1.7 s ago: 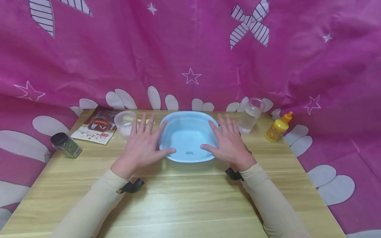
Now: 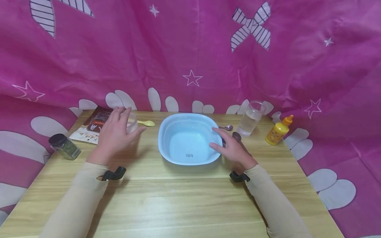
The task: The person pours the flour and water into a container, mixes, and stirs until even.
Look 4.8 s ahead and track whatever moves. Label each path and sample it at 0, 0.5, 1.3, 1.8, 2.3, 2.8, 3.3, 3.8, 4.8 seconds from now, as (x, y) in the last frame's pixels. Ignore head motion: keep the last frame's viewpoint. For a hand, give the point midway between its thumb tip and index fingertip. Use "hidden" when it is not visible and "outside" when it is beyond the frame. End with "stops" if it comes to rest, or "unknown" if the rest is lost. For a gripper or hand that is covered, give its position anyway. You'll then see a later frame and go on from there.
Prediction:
translucent plastic tub of flour: (132, 124) (132, 124) (130, 125) (130, 126) (133, 123) (145, 117) (159, 111) (169, 112) (181, 117)
left hand: (132, 117) (127, 118) (120, 119) (123, 126) (126, 122) (138, 118) (150, 111) (159, 112) (171, 117)

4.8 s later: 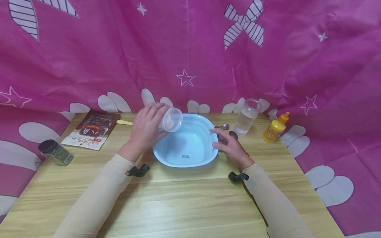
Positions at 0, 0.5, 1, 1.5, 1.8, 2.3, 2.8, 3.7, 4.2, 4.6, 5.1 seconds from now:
left hand: (164, 119) (167, 119) (168, 119) (170, 119) stops

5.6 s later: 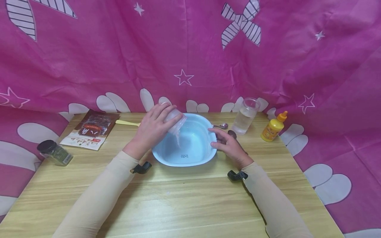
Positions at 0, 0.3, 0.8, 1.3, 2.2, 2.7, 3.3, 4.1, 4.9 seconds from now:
translucent plastic tub of flour: (174, 122) (175, 121) (173, 121) (167, 120) (139, 114) (128, 123) (124, 128) (123, 131) (122, 130)
left hand: (170, 118) (170, 119) (170, 121) (163, 118) (137, 114) (125, 120) (120, 125) (118, 128) (114, 123)

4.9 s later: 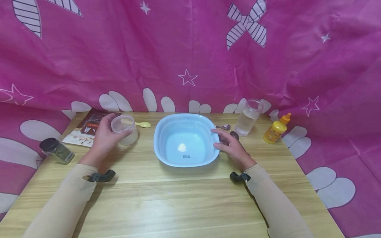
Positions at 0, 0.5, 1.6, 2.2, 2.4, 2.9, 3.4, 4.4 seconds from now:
left hand: (117, 122) (116, 117) (140, 126) (150, 136) (153, 137) (154, 138) stops
right hand: (209, 137) (209, 137) (218, 132) (229, 126) (232, 125) (238, 125) (243, 125) (246, 120)

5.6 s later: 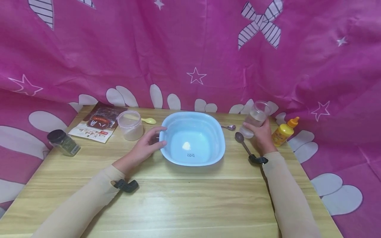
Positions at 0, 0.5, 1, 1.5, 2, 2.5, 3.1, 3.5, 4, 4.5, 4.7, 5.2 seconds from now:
tall clear water jar: (256, 119) (257, 119) (255, 116) (248, 117) (239, 120) (234, 121) (231, 122) (229, 123) (228, 124) stops
right hand: (249, 118) (251, 116) (247, 115) (239, 116) (231, 120) (226, 124) stops

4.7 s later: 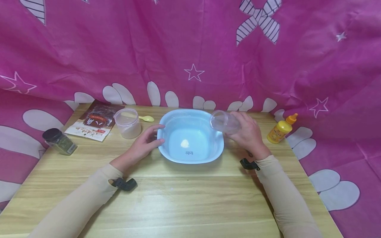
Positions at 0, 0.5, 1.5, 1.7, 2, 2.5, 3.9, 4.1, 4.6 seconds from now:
tall clear water jar: (225, 122) (225, 123) (224, 123) (224, 123) (224, 123) (224, 124) (229, 119) (237, 117) (252, 114)
right hand: (224, 124) (224, 124) (224, 124) (224, 125) (224, 125) (224, 124) (225, 123) (231, 119) (245, 114)

